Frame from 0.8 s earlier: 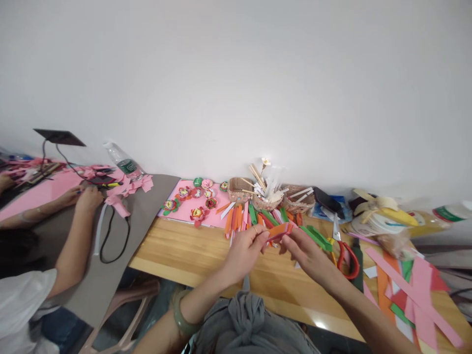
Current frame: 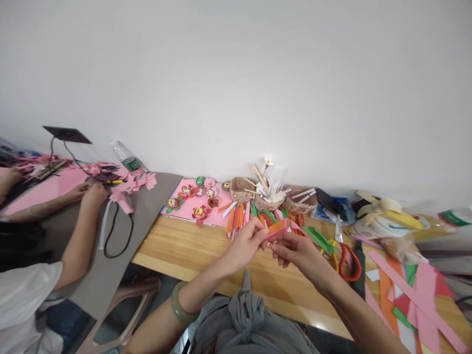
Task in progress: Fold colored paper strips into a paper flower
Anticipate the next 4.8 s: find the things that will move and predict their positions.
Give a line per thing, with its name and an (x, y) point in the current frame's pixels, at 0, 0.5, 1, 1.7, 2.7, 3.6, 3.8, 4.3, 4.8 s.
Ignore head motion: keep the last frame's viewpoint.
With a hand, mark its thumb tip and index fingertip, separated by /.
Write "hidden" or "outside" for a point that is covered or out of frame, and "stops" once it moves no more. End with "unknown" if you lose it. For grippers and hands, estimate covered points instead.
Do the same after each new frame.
bundle of folded orange and pink paper strips: (274, 233) (284, 243) (277, 237) (275, 225) (269, 229) (268, 228) (270, 229) (272, 234) (271, 235)
left hand: (270, 228)/(264, 237) (280, 239)/(269, 244) (271, 238)/(268, 246) (270, 224)/(266, 230) (266, 223)/(262, 230) unknown
right hand: (268, 245)/(267, 247) (277, 249)/(281, 258) (279, 228)/(282, 240) (275, 235)/(272, 240) (277, 241)/(269, 237) (268, 243)/(263, 246) (270, 239)/(268, 250) (268, 240)/(266, 231) (267, 241)/(272, 246)

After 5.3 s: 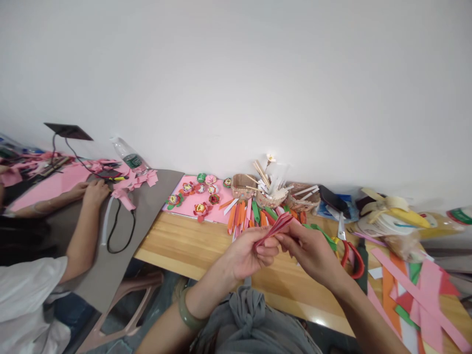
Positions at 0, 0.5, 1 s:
left hand: (275, 228)/(277, 237) (277, 237)/(273, 239) (280, 238)/(279, 237)
right hand: (276, 235)/(279, 245) (280, 233)/(280, 240) (285, 237)/(283, 243)

